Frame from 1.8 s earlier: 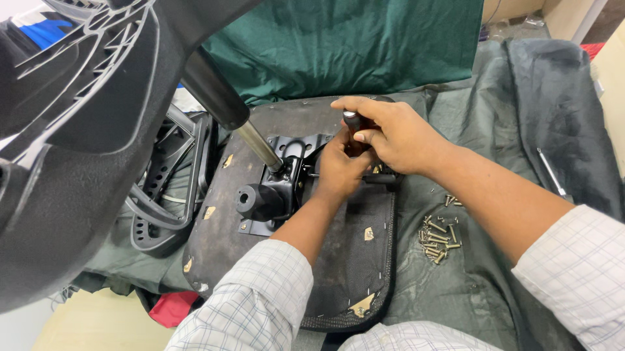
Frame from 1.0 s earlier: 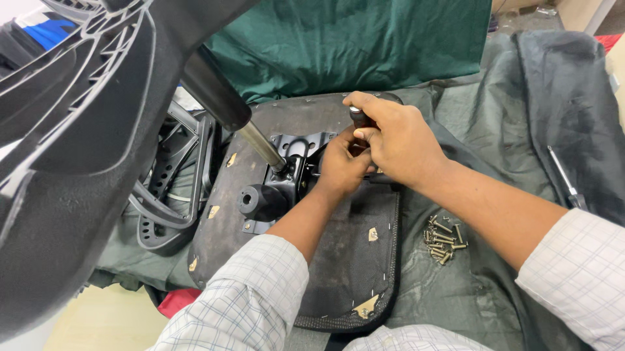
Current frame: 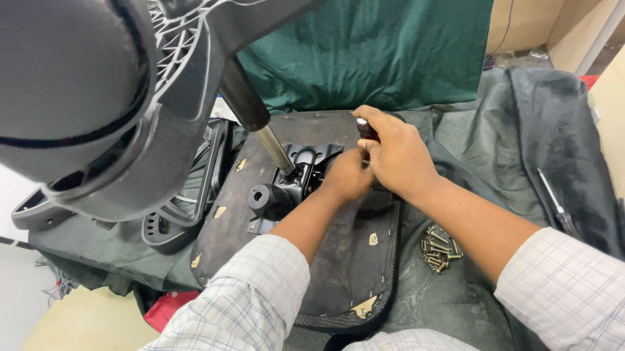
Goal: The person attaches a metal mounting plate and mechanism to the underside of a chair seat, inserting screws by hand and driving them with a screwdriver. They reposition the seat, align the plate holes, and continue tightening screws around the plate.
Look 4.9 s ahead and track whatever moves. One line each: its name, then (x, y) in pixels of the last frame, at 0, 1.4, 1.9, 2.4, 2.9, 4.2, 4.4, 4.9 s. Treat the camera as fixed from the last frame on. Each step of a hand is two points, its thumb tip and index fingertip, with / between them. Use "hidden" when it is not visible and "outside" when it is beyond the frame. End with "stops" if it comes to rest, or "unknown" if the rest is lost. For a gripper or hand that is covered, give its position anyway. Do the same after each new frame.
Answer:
black chair seat with mounting mechanism and base: (298, 216) (304, 207) (302, 207) (299, 204) (303, 198) (302, 201) stops
red and black screwdriver: (366, 133) (429, 210) (423, 256) (428, 255) (471, 233) (495, 253) stops
left hand: (380, 162)/(374, 160) (400, 196)/(389, 177) (397, 196)/(386, 173) (394, 192)/(384, 179) (413, 209)/(406, 169) (426, 223)/(424, 215) (423, 220)/(425, 213) (424, 227)/(423, 221)
right hand: (362, 142)/(358, 111) (412, 172)/(418, 160) (401, 211)/(406, 208) (404, 213)/(409, 210) (462, 181)/(462, 178) (453, 205)/(456, 197) (460, 205)/(462, 190) (457, 202)/(461, 197)

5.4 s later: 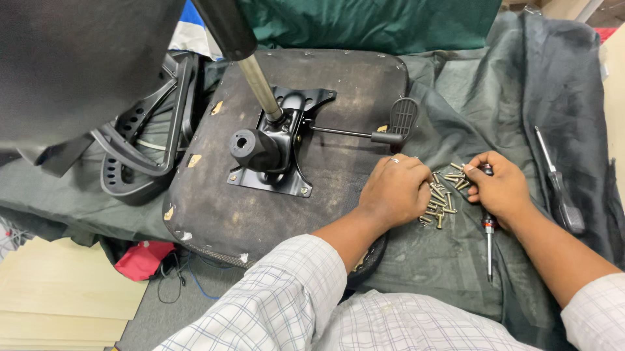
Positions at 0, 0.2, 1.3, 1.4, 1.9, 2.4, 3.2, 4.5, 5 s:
black chair seat with mounting mechanism and base: (291, 162) (293, 160) (227, 197) (218, 206) (235, 199) (261, 184) (184, 198) (280, 166) (295, 174)
red and black screwdriver: (487, 219) (491, 216) (430, 278) (425, 302) (357, 316) (331, 271) (343, 292) (478, 243) (436, 226)
small metal screw: (459, 168) (460, 165) (432, 203) (428, 230) (348, 243) (312, 209) hidden hidden hidden
left hand: (426, 185)/(427, 183) (416, 196)/(417, 191) (304, 300)/(320, 272) (274, 315)/(304, 298) (203, 271)/(210, 247) (196, 244)/(184, 214) (220, 306)/(228, 283) (312, 110)/(259, 88) (277, 72)/(257, 78)
right hand: (466, 168)/(468, 171) (470, 166)/(472, 167) (442, 206)/(443, 208) (438, 230)/(439, 234) (354, 248)/(353, 232) (313, 209)/(315, 206) (340, 232)/(344, 221) (450, 184)/(459, 169) (412, 154)/(406, 169)

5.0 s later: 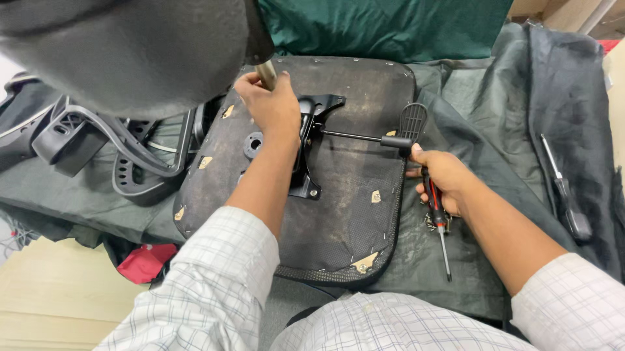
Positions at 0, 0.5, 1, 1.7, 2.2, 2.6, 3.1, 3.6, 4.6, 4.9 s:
black chair seat with mounting mechanism and base: (301, 166) (294, 177) (290, 171) (304, 165) (322, 175) (340, 187) (327, 233) (330, 255) (262, 173) (262, 166)
red and black screwdriver: (438, 216) (409, 230) (447, 214) (543, 231) (585, 230) (618, 229) outside (535, 257) (377, 296) (400, 277)
left hand: (283, 69)/(263, 75) (262, 57)/(254, 74) (228, 10)/(223, 27) outside outside outside outside outside/(259, 11) (248, 5)/(229, 16) (264, 41)/(248, 52)
right hand: (413, 147)/(407, 164) (374, 179)/(386, 188) (440, 145)/(427, 158) (519, 214)/(484, 224) (482, 12)/(436, 48) outside/(578, 41) outside/(573, 172) (534, 206)/(494, 243) (405, 188)/(378, 198) (389, 199)/(377, 205)

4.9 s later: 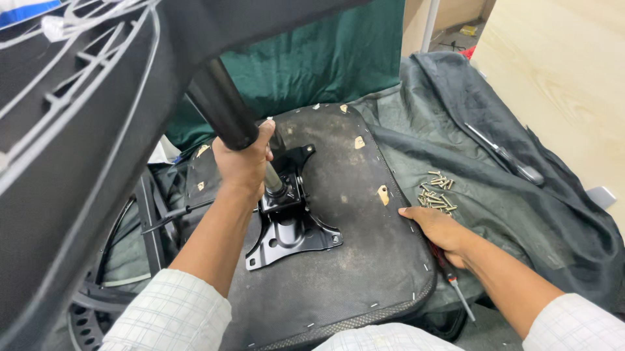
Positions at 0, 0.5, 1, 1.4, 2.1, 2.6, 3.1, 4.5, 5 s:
black chair seat with mounting mechanism and base: (308, 222) (320, 218) (334, 223) (318, 267) (285, 308) (307, 258) (321, 238) (313, 258) (313, 258)
red and black screwdriver: (447, 272) (464, 276) (466, 249) (456, 247) (425, 296) (378, 228) (377, 243) (382, 254) (379, 254)
left hand: (274, 125)/(263, 138) (282, 149)/(274, 151) (346, 260)/(322, 235) (369, 294)/(344, 265) (367, 326)/(332, 293) (347, 260)/(341, 252) (345, 256)/(335, 247) (347, 279)/(347, 260) (309, 273)/(289, 269)
right hand: (405, 212)/(395, 224) (407, 226)/(406, 225) (418, 215)/(412, 205) (438, 205)/(446, 193) (410, 253)/(427, 251) (351, 203)/(356, 184) (351, 233)/(348, 207) (350, 244)/(342, 246) (339, 257)/(344, 243)

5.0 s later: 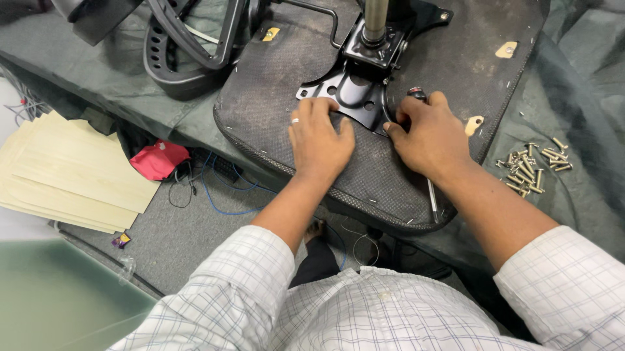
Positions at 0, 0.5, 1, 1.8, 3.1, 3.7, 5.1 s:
red and black screwdriver: (426, 156) (433, 151) (431, 145) (439, 131) (434, 133) outside outside
left hand: (350, 121)/(336, 104) (343, 115)/(282, 78) (338, 110)/(290, 79) (359, 119)/(298, 77) (359, 116)/(298, 77) (369, 121)/(342, 89) (394, 130)/(356, 88)
right hand: (387, 129)/(403, 121) (386, 126)/(395, 124) (386, 121)/(398, 113) (432, 75)/(443, 71) (426, 78)/(427, 72) outside outside

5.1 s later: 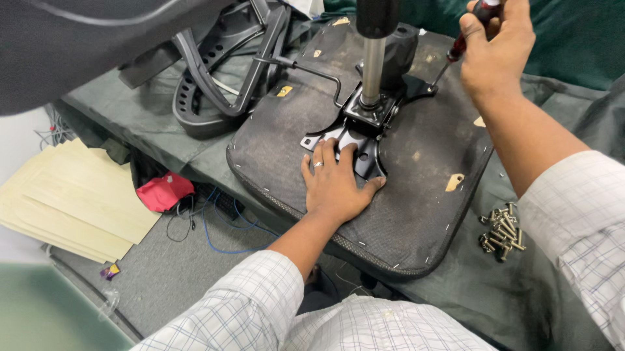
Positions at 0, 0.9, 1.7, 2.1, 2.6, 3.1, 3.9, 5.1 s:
red and black screwdriver: (459, 47) (462, 44) (450, 36) (445, 34) (454, 36) (456, 34) (456, 34) (460, 31)
left hand: (382, 183)/(351, 145) (425, 131)/(429, 109) (418, 113)/(420, 96) (420, 112)/(421, 99) (418, 112)/(421, 99) (419, 112)/(422, 99) (419, 115)/(420, 101) (422, 113)/(428, 98)
right hand: (466, 23)/(483, 2) (468, 21)/outside outside outside outside outside outside (465, 3)/outside

